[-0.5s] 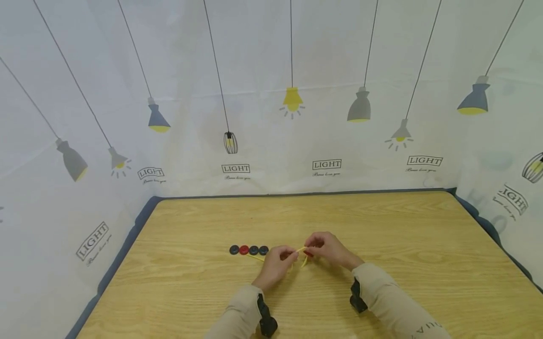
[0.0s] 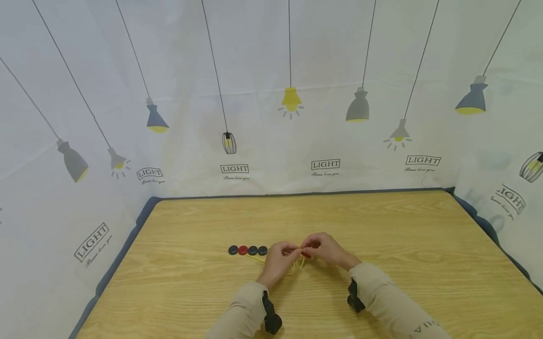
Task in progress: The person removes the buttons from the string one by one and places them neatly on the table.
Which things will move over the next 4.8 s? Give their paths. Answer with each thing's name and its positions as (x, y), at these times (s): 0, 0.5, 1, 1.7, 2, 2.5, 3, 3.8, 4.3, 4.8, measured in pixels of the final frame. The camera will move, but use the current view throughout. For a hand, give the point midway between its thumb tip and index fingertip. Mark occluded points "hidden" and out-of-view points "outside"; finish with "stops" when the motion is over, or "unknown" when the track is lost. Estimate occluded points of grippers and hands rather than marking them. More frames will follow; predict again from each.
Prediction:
red button: (306, 254) (304, 253) (301, 249) (301, 247) (300, 246) (302, 246) (301, 246) (297, 244) (297, 246) (289, 246)
yellow string: (299, 268) (296, 269) (294, 268) (294, 265) (292, 263) (289, 269) (295, 274) (296, 274) (296, 274) (286, 267)

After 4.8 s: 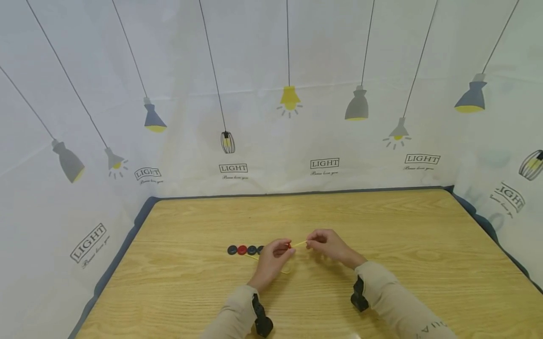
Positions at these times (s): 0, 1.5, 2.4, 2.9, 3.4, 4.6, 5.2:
red button: (288, 246) (255, 245) (235, 249) (227, 253) (221, 254) (222, 250) (221, 249)
yellow string: (285, 266) (276, 245) (276, 247) (273, 251) (271, 252) (274, 259) (275, 257)
left hand: (293, 241) (260, 241) (240, 245) (233, 250) (228, 251) (228, 245) (227, 243)
right hand: (306, 238) (314, 239) (314, 239) (315, 242) (316, 245) stops

